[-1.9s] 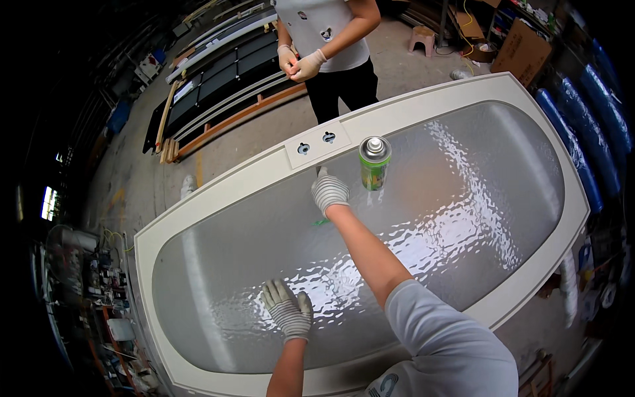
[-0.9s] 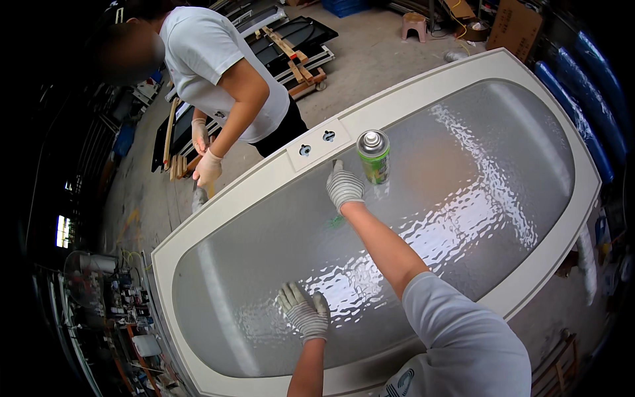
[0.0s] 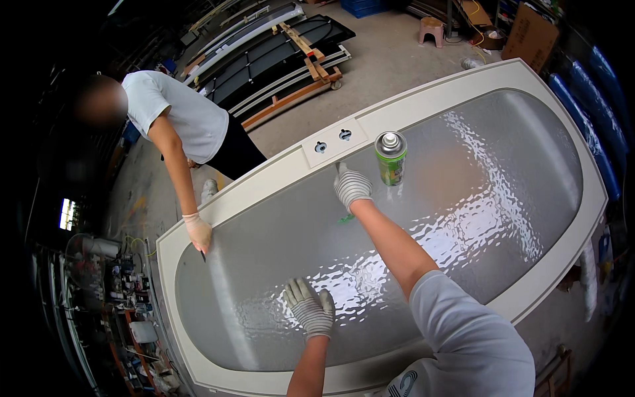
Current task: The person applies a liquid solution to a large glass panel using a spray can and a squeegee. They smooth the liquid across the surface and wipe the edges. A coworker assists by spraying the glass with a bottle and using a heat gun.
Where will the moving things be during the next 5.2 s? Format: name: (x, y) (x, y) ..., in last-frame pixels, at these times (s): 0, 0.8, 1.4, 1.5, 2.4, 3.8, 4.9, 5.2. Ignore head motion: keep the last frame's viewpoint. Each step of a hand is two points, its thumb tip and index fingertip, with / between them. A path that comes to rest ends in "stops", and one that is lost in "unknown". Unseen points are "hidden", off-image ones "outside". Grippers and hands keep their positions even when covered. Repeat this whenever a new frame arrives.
thin metal scraper blade: (337, 167) (351, 163) (350, 161) (335, 173) (336, 171) (291, 192) (283, 198) (286, 196)
right hand: (342, 176)/(347, 167) (343, 183)/(348, 166) (347, 181)/(356, 160) (344, 184)/(349, 163) (337, 188)/(343, 170) (292, 205)/(297, 189) (287, 212)/(286, 193) (302, 207)/(291, 191)

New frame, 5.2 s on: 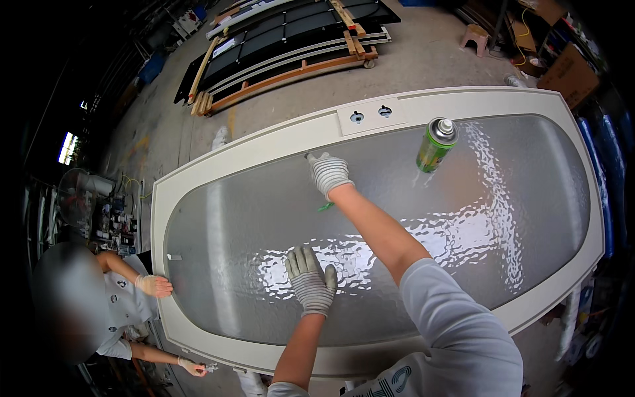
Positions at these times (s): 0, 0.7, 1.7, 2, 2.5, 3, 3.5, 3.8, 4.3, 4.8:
thin metal scraper blade: (308, 158) (308, 156) (337, 152) (346, 146) (338, 148) (380, 139) (355, 146) (304, 167) (314, 167) (339, 160)
right hand: (322, 173)/(314, 155) (323, 168)/(314, 155) (354, 161)/(346, 147) (361, 152)/(356, 145) (358, 157)/(351, 145) (382, 143)/(381, 139) (357, 157)/(355, 151) (314, 174)/(311, 167) (321, 174)/(318, 169) (342, 169)/(341, 174)

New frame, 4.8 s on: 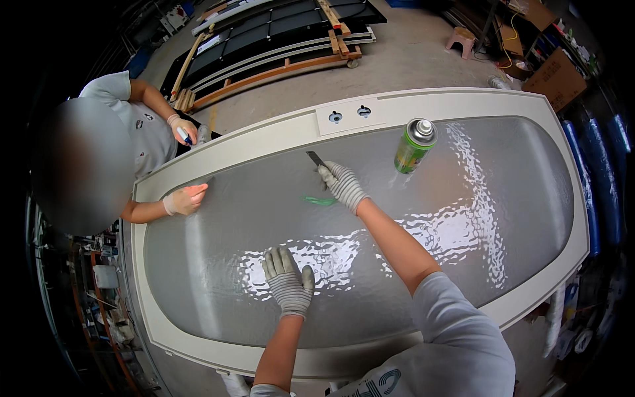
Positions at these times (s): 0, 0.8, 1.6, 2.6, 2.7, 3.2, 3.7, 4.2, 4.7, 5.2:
thin metal scraper blade: (316, 160) (344, 160) (303, 158) (341, 144) (346, 142) (378, 137) (337, 148) (360, 142) (349, 142) (314, 155)
right hand: (319, 169)/(318, 174) (342, 168)/(345, 158) (306, 168)/(314, 154) (341, 169)/(354, 142) (346, 166)/(359, 140) (367, 169)/(387, 139) (349, 167)/(354, 142) (356, 155)/(366, 146) (345, 153)/(356, 148) (321, 166)/(327, 152)

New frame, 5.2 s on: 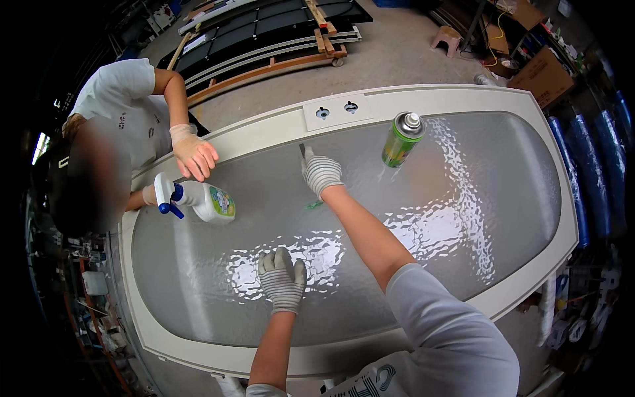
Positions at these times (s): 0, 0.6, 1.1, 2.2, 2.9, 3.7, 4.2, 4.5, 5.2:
thin metal scraper blade: (303, 151) (322, 183) (390, 259) (384, 240) (367, 282) (350, 295) (474, 271) (427, 311) (385, 336)
left hand: (299, 265)/(280, 250) (301, 263)/(283, 248) (307, 255)/(287, 242) (357, 354)/(356, 345) (334, 365)/(335, 357) (302, 371)/(298, 362) (408, 374)/(412, 363) (331, 351)/(319, 334) (340, 350)/(344, 336)
right hand: (309, 162)/(315, 147) (327, 198)/(328, 181) (389, 272)/(394, 274) (384, 252)/(391, 252) (367, 293)/(373, 289) (352, 308)/(354, 308) (460, 282)/(458, 283) (430, 321)/(427, 323) (395, 342)/(390, 334)

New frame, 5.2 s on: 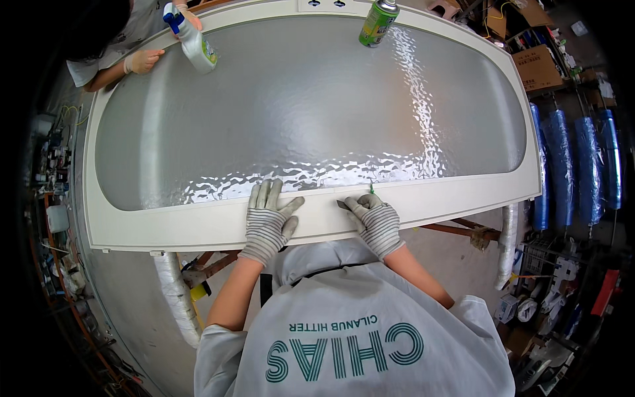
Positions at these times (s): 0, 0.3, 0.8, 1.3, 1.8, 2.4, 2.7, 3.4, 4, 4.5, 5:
thin metal scraper blade: (343, 204) (313, 202) (323, 200) (331, 200) (309, 202) (325, 202) (323, 200) (352, 203) (326, 198) (315, 200) (321, 202)
left hand: (293, 219)/(299, 199) (279, 220)/(283, 202) (279, 220)/(283, 202) (283, 221)/(287, 202) (285, 219)/(290, 199) (285, 219)/(290, 200) (284, 219)/(290, 200) (325, 216)/(331, 194) (291, 218)/(293, 200) (292, 218)/(294, 202) (298, 220)/(300, 206)
right hand: (354, 214)/(349, 203) (323, 209)/(322, 199) (329, 209)/(331, 198) (333, 210)/(334, 199) (317, 209)/(319, 198) (327, 210)/(329, 202) (328, 209)/(332, 199) (356, 213)/(360, 202) (330, 204)/(333, 197) (323, 209)/(322, 198) (328, 211)/(328, 201)

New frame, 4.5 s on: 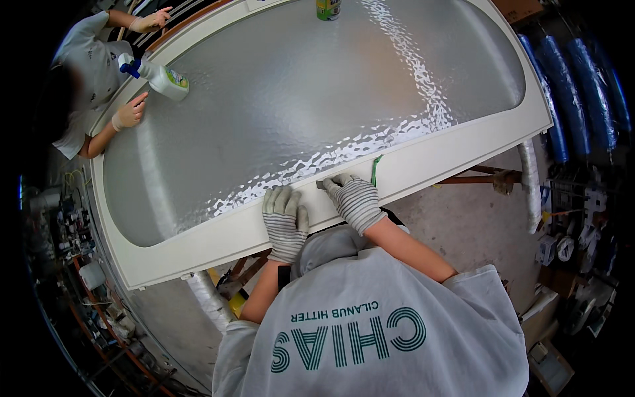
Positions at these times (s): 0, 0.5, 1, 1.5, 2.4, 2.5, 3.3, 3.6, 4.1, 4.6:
thin metal scraper blade: (320, 185) (327, 185) (322, 185) (336, 182) (355, 209) (347, 211) (355, 184) (330, 187) stops
left hand: (301, 208)/(299, 193) (308, 209)/(306, 194) (309, 210)/(307, 194) (319, 209)/(319, 188) (343, 213)/(341, 200) (345, 217)/(345, 209) (342, 217)/(339, 198) (336, 225)/(322, 194) stops
right hand: (330, 192)/(327, 181) (336, 192)/(333, 182) (333, 193)/(329, 182) (347, 191)/(342, 180) (359, 214)/(359, 204) (352, 218)/(352, 210) (365, 190)/(364, 189) (339, 195)/(339, 188) (345, 199)/(343, 186) (347, 195)/(340, 182)

